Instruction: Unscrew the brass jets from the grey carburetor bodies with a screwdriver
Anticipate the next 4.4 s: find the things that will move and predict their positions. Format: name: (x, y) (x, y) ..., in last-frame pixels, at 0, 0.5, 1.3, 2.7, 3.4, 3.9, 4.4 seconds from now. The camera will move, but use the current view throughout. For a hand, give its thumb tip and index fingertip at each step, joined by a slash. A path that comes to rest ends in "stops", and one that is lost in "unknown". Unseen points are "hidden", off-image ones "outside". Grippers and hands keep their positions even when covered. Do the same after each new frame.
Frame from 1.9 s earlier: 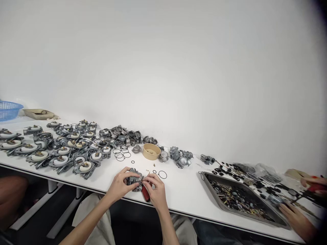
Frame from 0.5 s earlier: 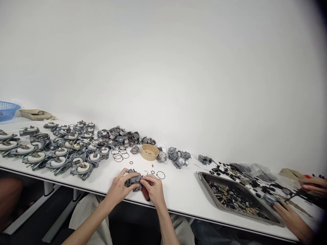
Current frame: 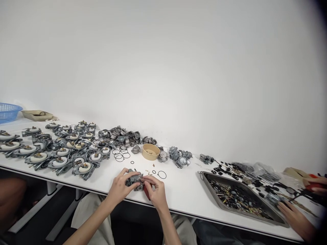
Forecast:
red-handled screwdriver: (147, 191) (151, 185) (161, 184) stops
right hand: (146, 180)/(142, 178) (151, 185)/(151, 184) (166, 185)/(166, 183) (165, 184)/(165, 184) (165, 181)/(164, 182) (164, 183)/(164, 182) (165, 182)/(162, 185)

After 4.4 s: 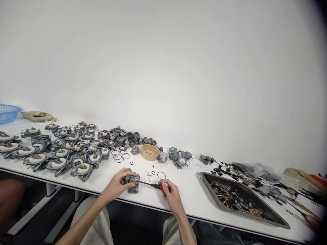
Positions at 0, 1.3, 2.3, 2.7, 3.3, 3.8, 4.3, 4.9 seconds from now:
red-handled screwdriver: (158, 186) (163, 179) (155, 182) hidden hidden hidden (151, 181) (158, 176)
left hand: (135, 182)/(137, 177) (134, 183)/(136, 173) (134, 184)/(131, 179) (134, 186)/(132, 179) (135, 187)/(134, 179) (135, 187)/(134, 176) (132, 184)/(132, 172) (135, 188)/(136, 175)
right hand: (163, 183)/(161, 186) (171, 179)/(170, 183) (157, 182)/(157, 182) (139, 190)/(139, 169) (138, 188)/(135, 174) (139, 187)/(135, 173) (154, 181)/(151, 172) (169, 179)/(167, 175)

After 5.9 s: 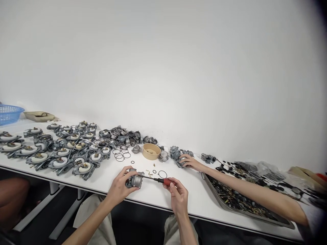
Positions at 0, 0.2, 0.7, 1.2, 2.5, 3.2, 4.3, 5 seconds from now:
red-handled screwdriver: (161, 180) (160, 180) (159, 181) (159, 182) (160, 184) (160, 183) (160, 184) (174, 173)
right hand: (171, 183)/(170, 179) (171, 183)/(168, 179) (170, 179)/(165, 182) (168, 180)/(165, 173) (168, 177)/(162, 180) (167, 181)/(166, 176) (165, 181)/(163, 179) (168, 171)/(168, 166)

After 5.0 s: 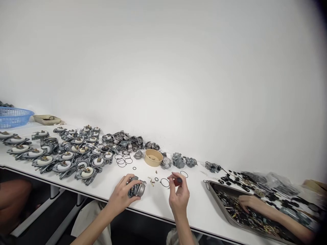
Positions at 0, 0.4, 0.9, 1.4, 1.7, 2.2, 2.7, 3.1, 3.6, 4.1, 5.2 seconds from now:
red-handled screwdriver: (177, 182) (151, 186) (151, 181) (153, 184) (150, 184) (147, 179) (145, 178) (152, 175) (148, 171) (149, 168) (162, 170)
grey carburetor body: (133, 188) (133, 189) (132, 186) (129, 182) (129, 180) (128, 178) (127, 179) (127, 180) (124, 175) (128, 175) (130, 160)
silver carburetor float bowl: (140, 190) (139, 190) (139, 187) (137, 180) (137, 179) (135, 175) (134, 175) (134, 176) (132, 173) (139, 171) (155, 170)
left hand: (137, 196)/(141, 184) (138, 196)/(140, 182) (138, 195)/(139, 181) (136, 185)/(133, 174) (135, 182)/(132, 173) (134, 183)/(131, 170) (133, 183)/(130, 171) (133, 182)/(131, 171) (132, 177)/(129, 167) (133, 180)/(130, 170) (133, 162)/(129, 156)
right hand: (171, 178)/(171, 173) (141, 185)/(140, 185) (142, 183)/(141, 184) (149, 187)/(151, 190) (143, 185)/(150, 190) (138, 182)/(147, 185) (139, 181)/(147, 184) (145, 177)/(143, 179) (144, 171)/(142, 172) (136, 170)/(139, 167) (154, 172)/(156, 167)

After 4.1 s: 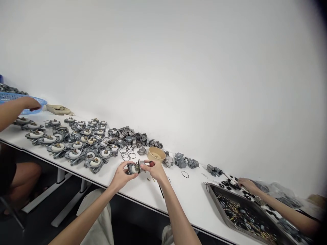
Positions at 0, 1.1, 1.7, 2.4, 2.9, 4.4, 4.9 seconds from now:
red-handled screwdriver: (152, 165) (165, 168) (169, 171) (168, 172) (168, 173) (152, 175) (163, 175)
grey carburetor body: (133, 169) (135, 156) stops
silver carburetor float bowl: (143, 166) (158, 167) (161, 169) (160, 170) (161, 170) (144, 173) (141, 174)
grey carburetor body with white float: (105, 154) (105, 154) hidden hidden (119, 157) (138, 174) (136, 175)
left hand: (137, 174)/(134, 165) (137, 158)/(134, 151) (107, 158)/(110, 149) (107, 163)/(113, 154) (117, 165)/(123, 156) (141, 181)/(139, 170) (140, 180)/(139, 169)
right hand: (141, 165)/(143, 163) (157, 169)/(159, 164) (161, 171)/(163, 165) (160, 171)/(161, 165) (160, 172)/(162, 166) (144, 175)/(144, 169) (157, 174)/(157, 177)

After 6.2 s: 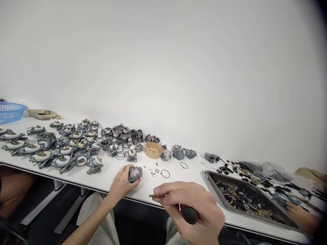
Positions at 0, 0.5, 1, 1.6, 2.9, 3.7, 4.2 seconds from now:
red-handled screwdriver: (189, 214) (204, 232) (189, 209) (150, 171) (146, 174) (156, 164) (149, 163)
small brass jet: (154, 196) (160, 208) (155, 199) hidden hidden hidden hidden
right hand: (164, 195)/(162, 205) (164, 205)/(170, 218) (157, 193)/(153, 196) (141, 171)/(139, 173) (139, 170)/(136, 171) (153, 164)/(150, 163) (146, 168)/(146, 168)

